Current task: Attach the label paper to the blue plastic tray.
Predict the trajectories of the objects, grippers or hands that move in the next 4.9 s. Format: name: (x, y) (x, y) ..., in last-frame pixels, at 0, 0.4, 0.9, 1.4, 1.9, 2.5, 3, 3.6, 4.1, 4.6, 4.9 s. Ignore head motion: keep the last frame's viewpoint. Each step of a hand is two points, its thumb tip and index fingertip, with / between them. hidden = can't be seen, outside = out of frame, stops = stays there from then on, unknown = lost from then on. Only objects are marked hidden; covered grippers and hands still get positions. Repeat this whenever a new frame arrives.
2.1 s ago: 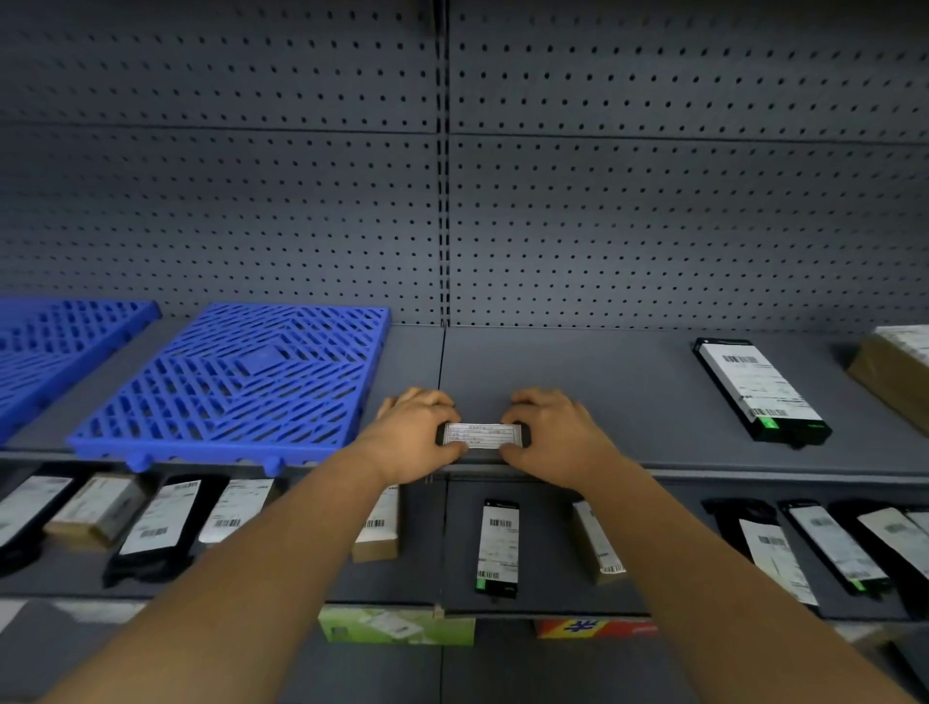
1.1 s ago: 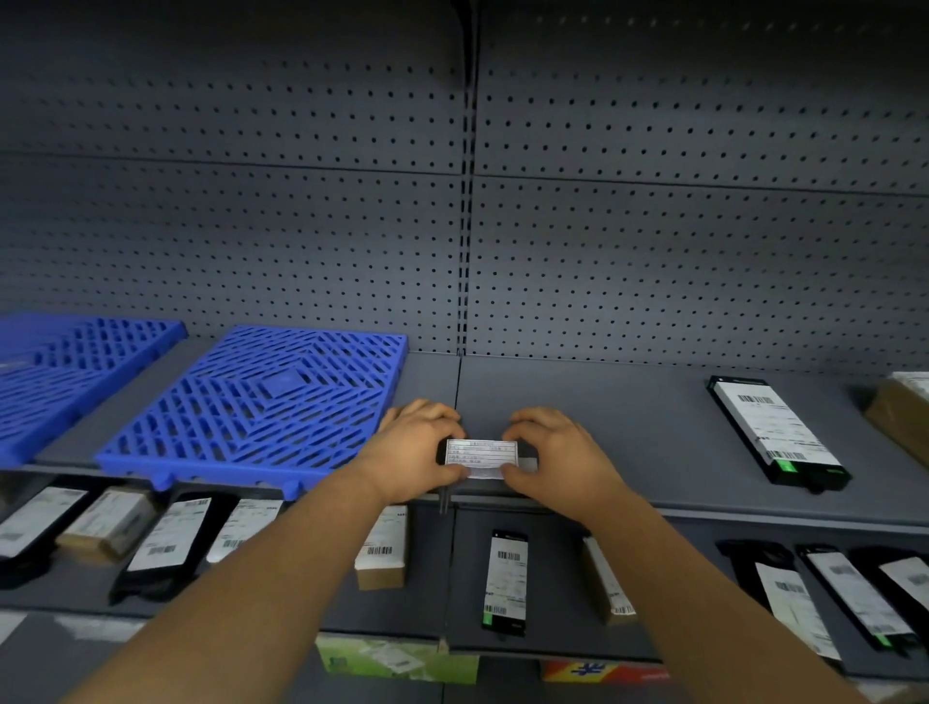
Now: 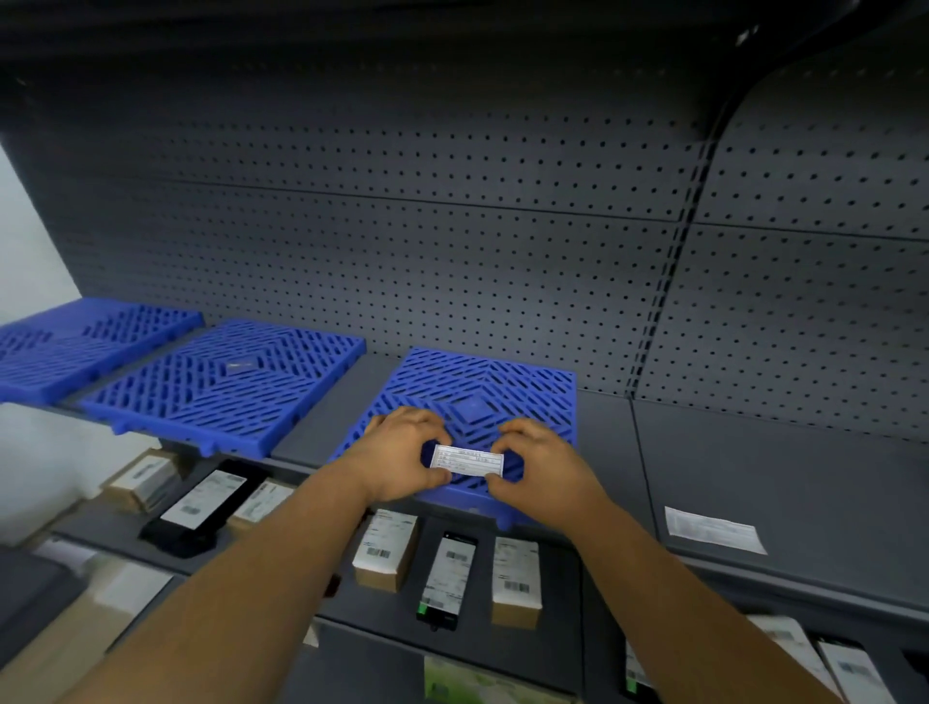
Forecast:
white paper label: (714, 530) (714, 530) (714, 530) (716, 530) (715, 532) (721, 526) (703, 508) (651, 485) (408, 467) (252, 441) (226, 406)
left hand: (452, 471)/(454, 439) (463, 444)/(463, 394) (684, 526)/(677, 469) (706, 535)/(685, 485) (699, 537)/(683, 501) (711, 541)/(698, 502) (698, 519)/(688, 482) (638, 500)/(629, 456) (381, 485)/(384, 431) (220, 453)/(226, 410) (194, 416)/(199, 379)
right hand: (490, 475)/(492, 451) (513, 454)/(521, 416) (715, 533)/(717, 491) (739, 547)/(733, 508) (740, 549)/(733, 523) (747, 546)/(744, 516) (723, 534)/(713, 492) (674, 507)/(667, 472) (422, 489)/(426, 450) (254, 456)/(263, 425) (228, 417)/(236, 389)

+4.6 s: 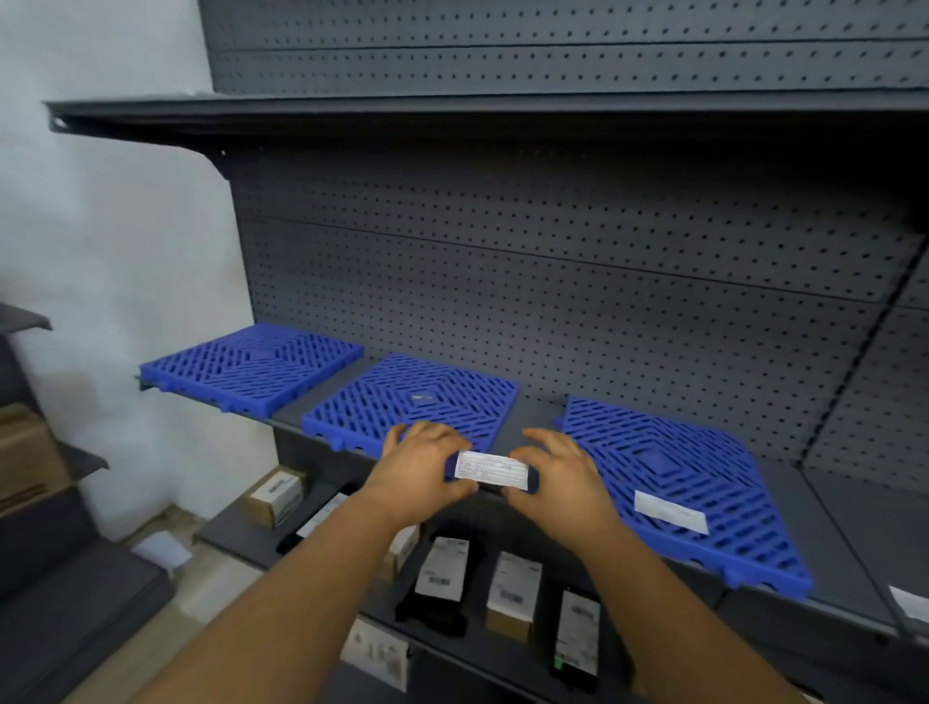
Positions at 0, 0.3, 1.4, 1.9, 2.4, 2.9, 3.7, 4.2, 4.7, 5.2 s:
white paper label: (492, 470) (450, 435) (407, 434) stops
white paper label: (912, 604) (912, 604) (912, 604) (912, 604) (912, 604) (912, 604) outside stops
left hand: (475, 478)/(470, 439) (434, 442)/(430, 409) (406, 420)/(415, 393) (591, 485)/(592, 439) (844, 571)/(826, 515) outside outside/(906, 577) (918, 584)/(912, 584) outside/(908, 558) outside/(902, 571)
right hand: (505, 484)/(505, 457) (462, 446)/(462, 421) (432, 433)/(449, 410) (601, 491)/(614, 454) (854, 576)/(851, 542) outside outside outside outside outside

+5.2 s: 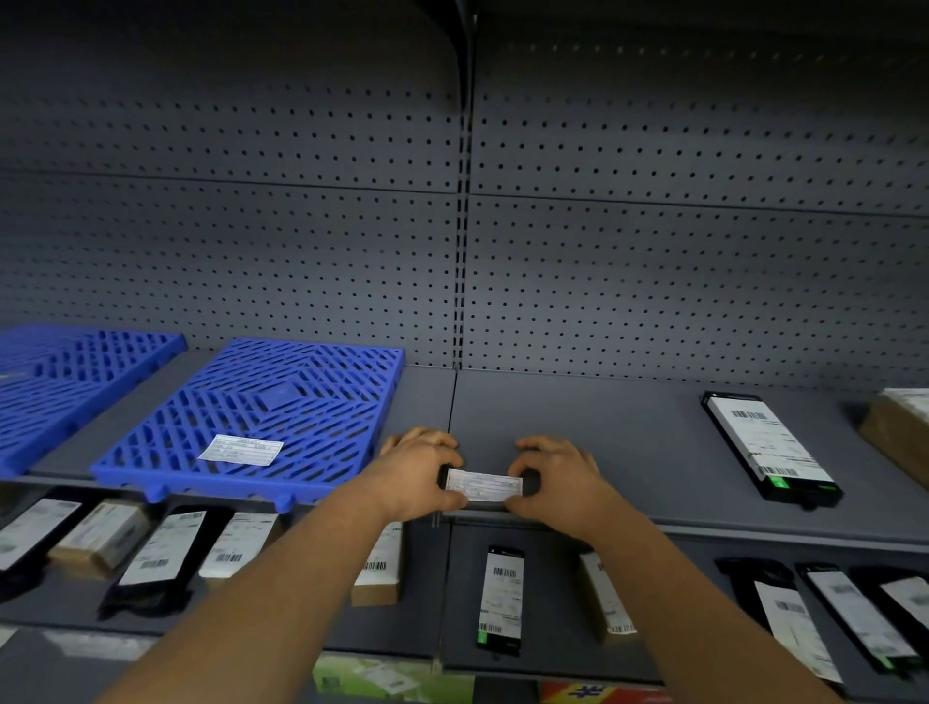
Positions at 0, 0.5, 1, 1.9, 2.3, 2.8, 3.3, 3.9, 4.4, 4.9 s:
white paper label: (485, 486) (484, 480) (486, 468) (283, 483) (58, 488) outside outside outside outside outside
left hand: (468, 495)/(467, 451) (466, 485)/(466, 462) (469, 480)/(472, 440) (256, 503)/(267, 456) (13, 511)/(34, 459) outside outside outside outside outside
right hand: (506, 498)/(505, 472) (503, 495)/(505, 468) (500, 484)/(496, 456) (290, 504)/(300, 457) (55, 508)/(86, 457) outside outside outside outside outside

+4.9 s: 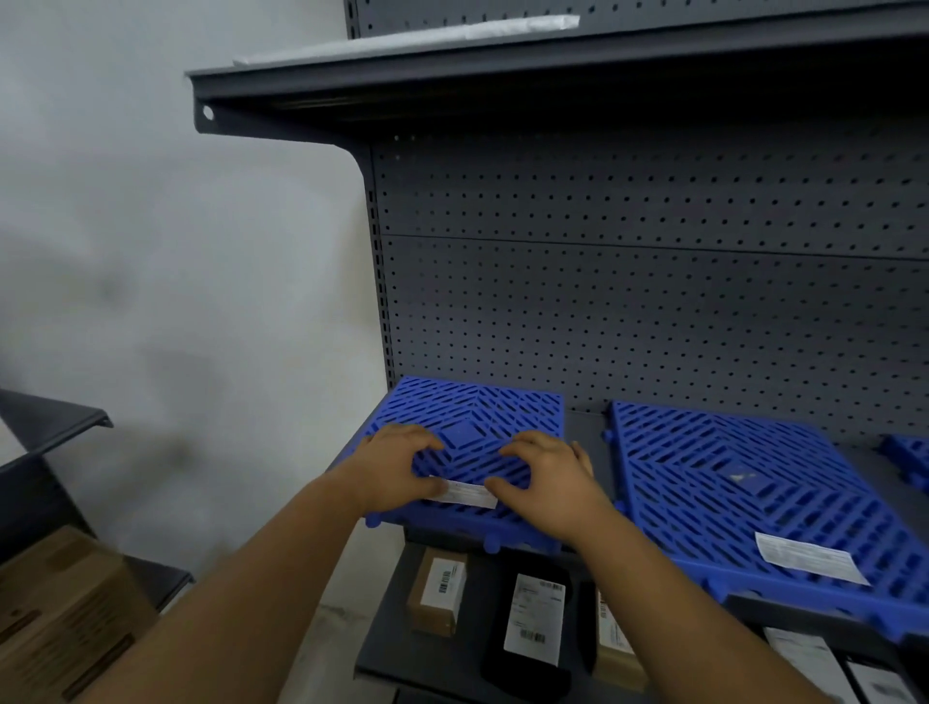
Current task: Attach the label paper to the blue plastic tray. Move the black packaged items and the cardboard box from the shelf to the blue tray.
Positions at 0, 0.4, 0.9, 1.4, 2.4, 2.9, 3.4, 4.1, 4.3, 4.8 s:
white paper label: (464, 494) (490, 500) (490, 500) (490, 500) hidden hidden hidden hidden hidden hidden
left hand: (448, 482)/(444, 441) (545, 516)/(529, 453) (916, 611)/(841, 506) outside outside outside outside unknown
right hand: (488, 474)/(498, 442) (555, 521)/(559, 466) outside/(905, 533) outside outside outside outside unknown

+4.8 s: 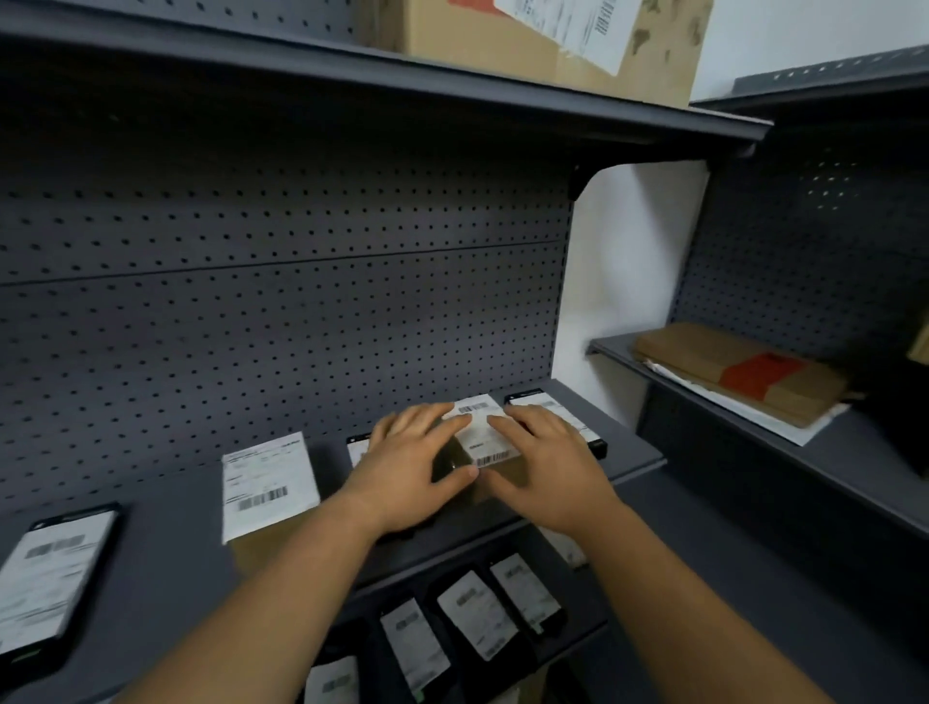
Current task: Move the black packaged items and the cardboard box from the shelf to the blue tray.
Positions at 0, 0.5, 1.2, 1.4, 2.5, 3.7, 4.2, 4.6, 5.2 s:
flat black package with white label: (559, 420) (559, 420) (559, 420) (566, 415) (518, 370) (372, 419) (53, 523) outside outside
flat black package with white label: (360, 453) (360, 453) (360, 453) (360, 453) (392, 469) (226, 458) outside outside hidden
left hand: (475, 465)/(469, 408) (495, 434)/(481, 389) (487, 446)/(444, 424) (448, 458)/(420, 437) (442, 489)/(410, 455) (312, 509)/(281, 466) outside outside unknown
right hand: (484, 468)/(491, 417) (509, 434)/(512, 392) (550, 445)/(547, 416) (553, 450)/(547, 420) (512, 408)/(506, 371) (377, 484)/(369, 436) (19, 645)/(34, 557) outside outside

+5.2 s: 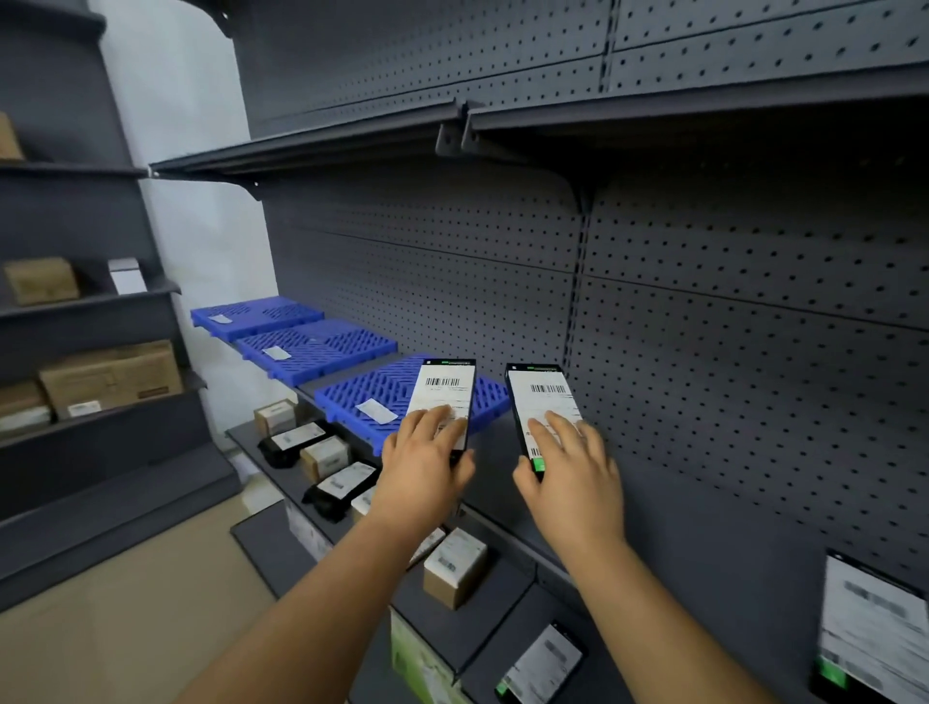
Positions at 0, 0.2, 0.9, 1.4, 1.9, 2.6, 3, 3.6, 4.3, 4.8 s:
flat black package with white label: (547, 415) (507, 401) (467, 391) (472, 385) (462, 386) (467, 395) stops
flat black package with white label: (441, 405) (415, 394) (397, 372) (408, 366) stops
left hand: (470, 448)/(462, 417) (429, 430)/(427, 404) (383, 389)/(393, 371) (392, 373)/(402, 359) (389, 361)/(406, 337) (363, 413)/(402, 379) (370, 473)/(411, 423) (497, 550)/(556, 499) (747, 666)/(776, 588) (737, 629)/(740, 556)
right hand: (523, 467)/(535, 428) (476, 450)/(491, 416) (414, 401)/(440, 379) (420, 383)/(445, 366) (398, 364)/(441, 356) (373, 426)/(430, 405) (384, 479)/(449, 449) (520, 570)/(600, 542) (773, 663)/(846, 636) (800, 637)/(847, 600)

